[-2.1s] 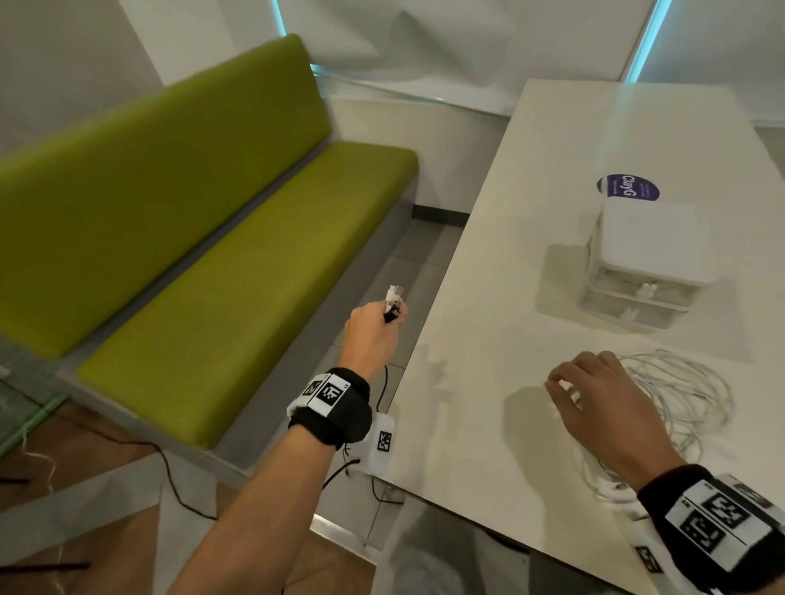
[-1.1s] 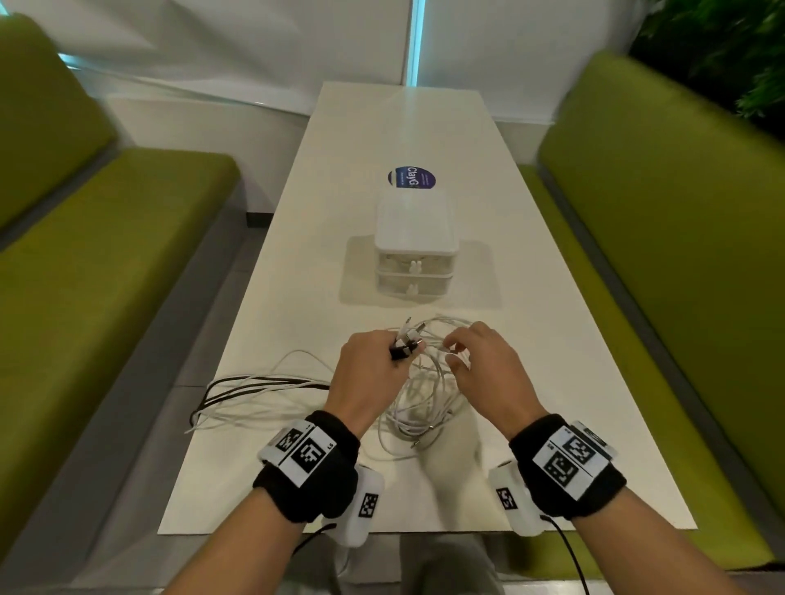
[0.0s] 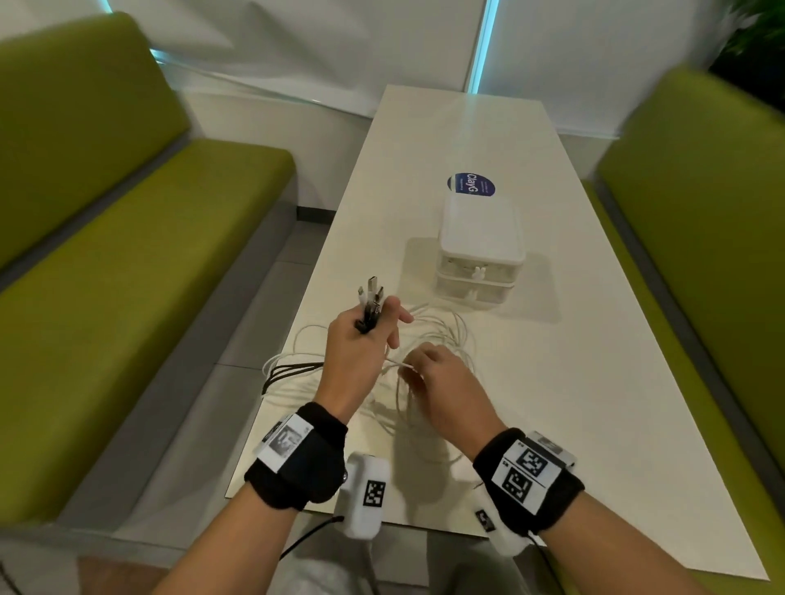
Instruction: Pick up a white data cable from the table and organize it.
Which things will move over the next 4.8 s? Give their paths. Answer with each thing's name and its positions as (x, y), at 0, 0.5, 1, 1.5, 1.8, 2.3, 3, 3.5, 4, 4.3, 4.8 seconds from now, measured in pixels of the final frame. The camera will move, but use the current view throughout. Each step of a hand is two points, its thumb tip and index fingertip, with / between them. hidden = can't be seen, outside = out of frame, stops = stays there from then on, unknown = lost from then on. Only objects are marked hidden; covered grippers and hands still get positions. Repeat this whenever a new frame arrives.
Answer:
bunch of black and white cables: (368, 317) (345, 322) (332, 322) (317, 319) (318, 324) (299, 329) (336, 346) (380, 365) (340, 354) (347, 345) (399, 388)
white data cable: (402, 366) (403, 356) (387, 351) (409, 342) (391, 354) (376, 355) (401, 359) (408, 362) (407, 353) (407, 332) (397, 317)
left hand: (392, 293)/(408, 322) (367, 297)/(387, 325) (353, 299)/(378, 320) (339, 293)/(362, 318) (340, 298)/(364, 324) (326, 304)/(348, 332) (361, 333)/(373, 350) (402, 357)/(380, 380) (367, 345)/(367, 367) (361, 325)/(369, 317) (382, 396)/(432, 350)
right hand: (404, 371)/(404, 374) (437, 367)/(420, 338) (400, 369)/(396, 375) (470, 395)/(460, 386) (420, 381)/(397, 363) (381, 363)/(373, 343) (417, 348)/(408, 348) (405, 361)/(407, 362) (428, 352)/(431, 362) (418, 364)/(430, 385) (420, 375)/(438, 398)

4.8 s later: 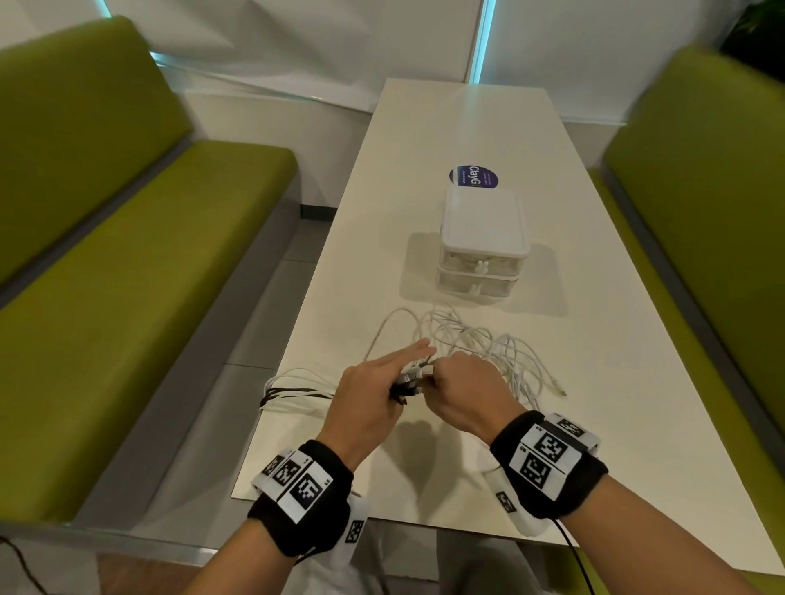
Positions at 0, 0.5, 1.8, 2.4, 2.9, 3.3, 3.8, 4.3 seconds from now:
bunch of black and white cables: (402, 385) (394, 381) (404, 383) (333, 336) (404, 380) (380, 369) (391, 380) (376, 356)
white data cable: (399, 314) (414, 365) (429, 374) (411, 337) (404, 327) (423, 355) (417, 361) (417, 359)
left hand: (386, 393)/(434, 346) (389, 382)/(405, 379) (388, 387)/(406, 377) (340, 325)/(350, 330) (388, 386)/(427, 356) (361, 372)/(387, 367) (372, 389)/(417, 334) (355, 364)/(387, 349)
right hand: (424, 372)/(442, 395) (405, 380)/(420, 376) (416, 376)/(430, 379) (451, 343)/(440, 344) (432, 357)/(429, 364) (438, 348)/(434, 352) (420, 362)/(432, 373) (436, 355)/(440, 365)

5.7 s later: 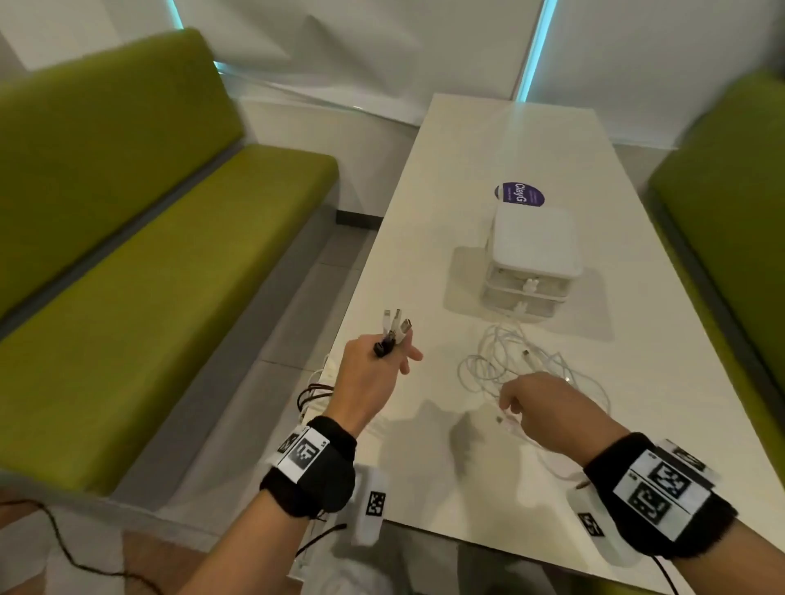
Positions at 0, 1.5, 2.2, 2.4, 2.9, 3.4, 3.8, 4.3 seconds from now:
bunch of black and white cables: (386, 341) (423, 363) (459, 400) (457, 394) (415, 358) (371, 348) (357, 345) (445, 386)
white data cable: (509, 368) (460, 389) (488, 380) (489, 379) (477, 375) (468, 368) (469, 366) (461, 344)
left hand: (406, 327)/(417, 366) (451, 346)/(456, 379) (476, 403)/(460, 413) (464, 397)/(461, 403) (439, 357)/(450, 366) (395, 341)/(410, 355) (385, 330)/(397, 352) (450, 384)/(486, 367)
right hand: (526, 410)/(499, 407) (455, 404)/(460, 411) (462, 416)/(505, 418) (461, 425)/(502, 410) (492, 376)/(509, 395) (512, 370)/(508, 380) (530, 366)/(527, 380) (488, 378)/(492, 394)

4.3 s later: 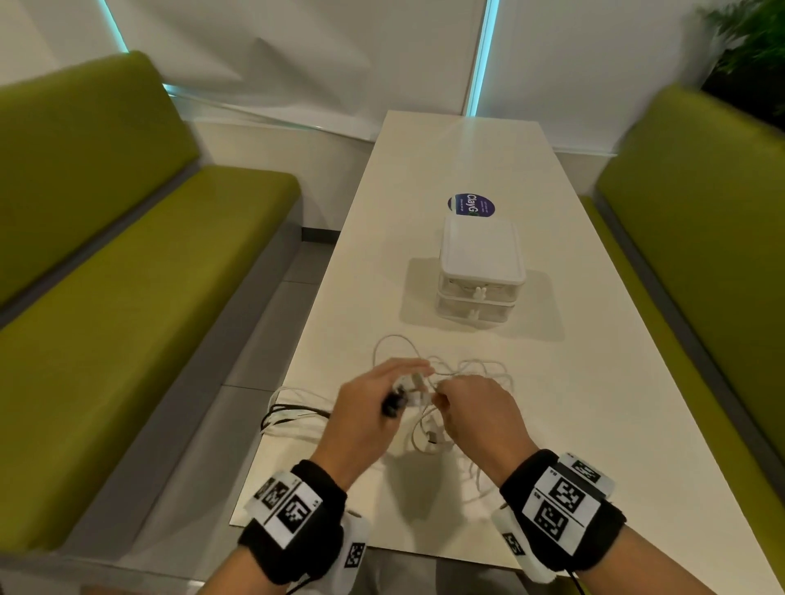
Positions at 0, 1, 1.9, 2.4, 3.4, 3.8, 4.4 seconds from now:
bunch of black and white cables: (396, 400) (394, 389) (373, 379) (362, 369) (337, 364) (334, 366) (354, 377)
white data cable: (411, 356) (435, 379) (438, 366) (426, 374) (410, 376) (404, 368) (411, 351)
white data cable: hidden hidden hidden (505, 369) (485, 349) stops
left hand: (402, 397)/(434, 378) (382, 394)/(395, 396) (383, 377)/(364, 390) (379, 363)/(373, 375) (369, 353)/(353, 368) (363, 355)/(345, 372) (379, 359)/(390, 338)
right hand: (440, 388)/(446, 403) (465, 413)/(427, 371) (468, 363)/(468, 370) (473, 361)/(466, 380) (448, 395)/(424, 367) (428, 374)/(427, 346) (418, 359)/(425, 380)

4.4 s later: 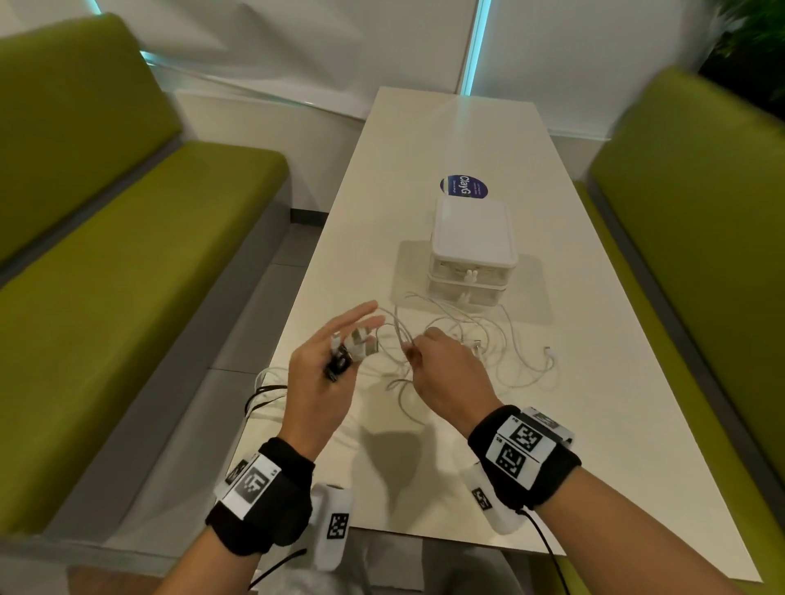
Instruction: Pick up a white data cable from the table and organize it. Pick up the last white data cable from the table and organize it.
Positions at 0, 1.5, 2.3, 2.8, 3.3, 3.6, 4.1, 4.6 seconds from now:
bunch of black and white cables: (341, 359) (372, 360) (271, 338) (271, 334) (121, 317) (116, 331) (183, 297) (366, 312)
white data cable: (400, 334) (400, 370) (336, 368) (339, 344) (184, 316) (155, 350) hidden hidden
white data cable: (491, 334) (491, 334) (491, 334) (491, 334) (491, 334) (491, 334) (491, 334) (440, 350)
left hand: (367, 341)/(379, 319) (363, 363)/(391, 347) (276, 328)/(297, 294) (269, 338)/(276, 348) (126, 318)/(129, 333) (134, 323)/(141, 338) (210, 274)/(240, 309) (392, 300)/(402, 329)
right hand: (407, 342)/(414, 363) (406, 355)/(394, 359) (371, 338)/(383, 349) (390, 375)/(396, 358) (388, 372)/(392, 376) (384, 375)/(388, 378) (387, 365)/(389, 373) (475, 317)/(464, 316)

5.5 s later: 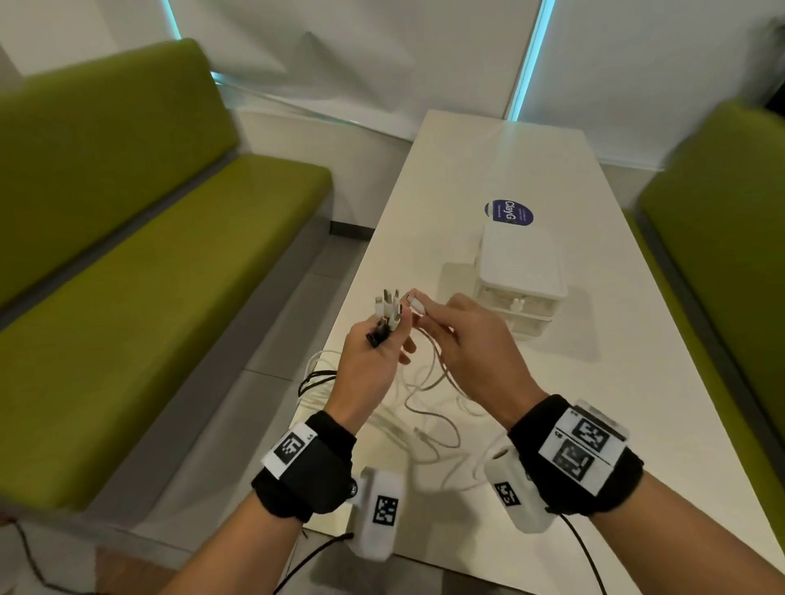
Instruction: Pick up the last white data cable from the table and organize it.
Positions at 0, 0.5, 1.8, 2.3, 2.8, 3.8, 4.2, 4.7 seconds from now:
bunch of black and white cables: (381, 328) (398, 336) (411, 352) (369, 342) (268, 311) (320, 326) (352, 333) (304, 330)
white data cable: (429, 386) (429, 406) (500, 406) (506, 398) (509, 369) (465, 387) (475, 383) (486, 368)
left hand: (408, 304)/(424, 311) (422, 324)/(430, 332) (436, 351)/(442, 370) (386, 334)/(399, 354) (286, 287)/(304, 302) (338, 308)/(350, 321) (369, 313)/(366, 323) (324, 313)/(323, 340)
right hand: (421, 315)/(403, 295) (439, 350)/(424, 296) (443, 333)/(454, 349) (528, 355)/(543, 370) (576, 308)/(569, 296) (480, 380)/(486, 377) (496, 328)/(488, 306) (532, 374)/(523, 367)

